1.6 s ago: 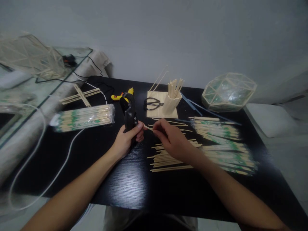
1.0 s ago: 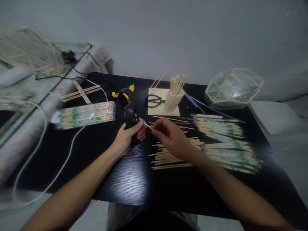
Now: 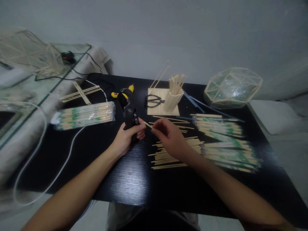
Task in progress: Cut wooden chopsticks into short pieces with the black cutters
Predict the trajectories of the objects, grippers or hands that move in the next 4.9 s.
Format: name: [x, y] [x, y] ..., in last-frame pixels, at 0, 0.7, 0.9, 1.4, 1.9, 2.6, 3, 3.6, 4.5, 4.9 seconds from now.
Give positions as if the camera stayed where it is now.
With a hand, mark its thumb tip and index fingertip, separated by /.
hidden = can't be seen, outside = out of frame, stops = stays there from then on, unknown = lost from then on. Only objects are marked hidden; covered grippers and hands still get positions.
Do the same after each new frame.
black cutters: [129, 114] [121, 107] [125, 108] [129, 112] [128, 111] [125, 108] [125, 107] [124, 108] [127, 109] [128, 109]
short wooden chopstick piece: [150, 126] [154, 123] [153, 125] [151, 129] [157, 125] hidden hidden [159, 123] stops
left hand: [147, 125]/[143, 127] [139, 115]/[138, 122] [143, 120]/[143, 119] [146, 123]/[144, 125] [143, 120]/[142, 123] [140, 117]/[139, 120] [139, 116]/[139, 120] [139, 116]/[138, 120] [141, 118]/[140, 122] [142, 118]/[140, 121]
right hand: [151, 129]/[153, 129] [153, 126]/[156, 126] [151, 128]/[154, 127] [150, 131]/[153, 131] [159, 129]/[158, 129] [147, 126]/[148, 127] [150, 127]/[148, 129] [201, 103]/[204, 103] [179, 133]/[178, 134] [172, 139]/[169, 141]

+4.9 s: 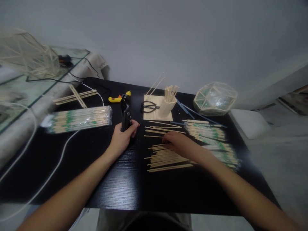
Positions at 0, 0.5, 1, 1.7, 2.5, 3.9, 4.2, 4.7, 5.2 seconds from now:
black cutters: [126, 114] [126, 114] [134, 118] [125, 114] [119, 111] [146, 127] stops
long wooden chopstick: hidden hidden [161, 121] [162, 119] [159, 130] hidden hidden hidden hidden
left hand: [139, 123]/[137, 126] [140, 123]/[137, 126] [139, 124]/[138, 126] [139, 123]/[135, 131] [135, 120]/[132, 124] [142, 135]/[142, 133] [142, 135]/[142, 132] [142, 136]/[139, 137] [141, 136]/[137, 138]
right hand: [166, 143]/[163, 145] [171, 143]/[163, 145] [161, 120]/[159, 122] [169, 114]/[171, 118] [162, 132]/[166, 133] [156, 126]/[156, 131] [155, 125]/[156, 131] [156, 126]/[157, 133] [156, 125]/[158, 134]

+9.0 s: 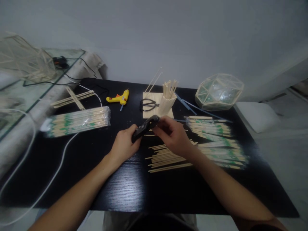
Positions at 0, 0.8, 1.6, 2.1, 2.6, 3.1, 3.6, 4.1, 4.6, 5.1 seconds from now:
left hand: [140, 134]/[135, 139] [141, 136]/[138, 139] [141, 136]/[141, 137] [140, 137]/[136, 140] [140, 137]/[139, 139] [141, 136]/[142, 136] [140, 137]/[136, 140] [140, 136]/[136, 138] [140, 136]/[138, 138] [141, 136]/[140, 138]
right hand: [153, 127]/[154, 128] [153, 127]/[160, 134] [153, 128]/[159, 138] [153, 127]/[159, 137] [152, 130]/[160, 139] [152, 129]/[159, 140] [153, 126]/[160, 138] [151, 128]/[155, 131] [154, 128]/[157, 133] [154, 128]/[158, 135]

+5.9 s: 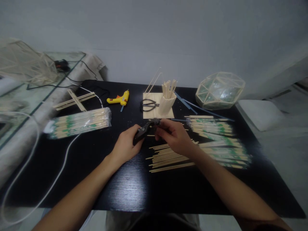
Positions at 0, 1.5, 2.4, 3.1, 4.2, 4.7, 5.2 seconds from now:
black cutters: [146, 130] [146, 129] [80, 104] [89, 104] [88, 102] [99, 108] [112, 111]
long wooden chopstick: hidden hidden [152, 144] [129, 149] [137, 143] [163, 130] [201, 112]
left hand: [143, 135]/[142, 137] [141, 136]/[137, 139] [110, 110]/[105, 117] [113, 111]/[110, 118] [113, 111]/[109, 117] [121, 114]/[116, 118] [130, 118]/[125, 122]
right hand: [154, 128]/[158, 136] [153, 127]/[157, 134] [133, 153]/[132, 152] [114, 161]/[116, 158] [123, 151]/[123, 152] [229, 98]/[233, 97] [215, 89]/[196, 102]

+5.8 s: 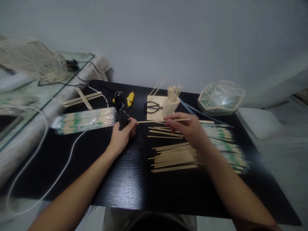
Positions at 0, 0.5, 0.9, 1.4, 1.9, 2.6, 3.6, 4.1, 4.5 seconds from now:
black cutters: [122, 110] [113, 108] [117, 111] [119, 114] [128, 121] [128, 120] [155, 111] [154, 109] [152, 113]
short wooden chopstick piece: [158, 128] [158, 128] [158, 128] [156, 130] [151, 127] [162, 130] [161, 133] stops
long wooden chopstick: [164, 121] [145, 126] [144, 128] [145, 126] [158, 129] [164, 123] [158, 125] stops
left hand: [138, 119]/[135, 124] [131, 116]/[127, 119] [131, 118]/[129, 122] [133, 120]/[131, 123] [139, 125]/[138, 126] [139, 124]/[137, 127] [162, 125]/[158, 120] [163, 123]/[158, 124] [163, 126]/[157, 125]
right hand: [167, 120]/[164, 120] [162, 138]/[161, 137] [164, 136]/[159, 136] [164, 135]/[158, 134] [157, 130]/[155, 135] [159, 126]/[160, 123] [157, 130]/[155, 132] [155, 133]/[153, 134] [155, 132]/[154, 135]

